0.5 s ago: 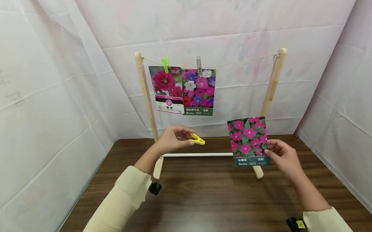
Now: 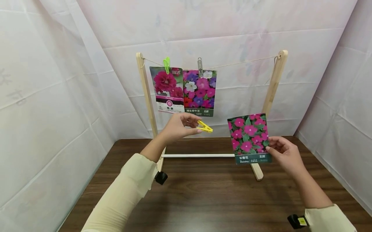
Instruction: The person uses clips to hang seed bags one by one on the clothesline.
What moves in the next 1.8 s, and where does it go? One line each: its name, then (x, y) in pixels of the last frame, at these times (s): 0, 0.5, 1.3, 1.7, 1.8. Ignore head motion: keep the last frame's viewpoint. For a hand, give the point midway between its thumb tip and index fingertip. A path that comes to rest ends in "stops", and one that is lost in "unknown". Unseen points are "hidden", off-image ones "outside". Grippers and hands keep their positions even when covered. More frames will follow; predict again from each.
yellow clothespin: (205, 127) (211, 116) (223, 92) (228, 75) hidden
seed packet with pink periwinkle flowers: (249, 139) (250, 132) (250, 120) (249, 116) hidden
left hand: (197, 126) (205, 115) (218, 89) (224, 74) unknown
right hand: (263, 144) (263, 137) (263, 126) (261, 122) unknown

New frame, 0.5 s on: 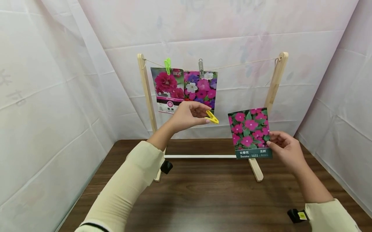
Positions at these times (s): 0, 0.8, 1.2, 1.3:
yellow clothespin: (212, 117) (224, 93) (229, 76) hidden
seed packet with pink periwinkle flowers: (250, 133) (250, 122) (249, 117) hidden
left hand: (206, 116) (219, 90) (225, 75) unknown
right hand: (264, 138) (263, 127) (262, 123) unknown

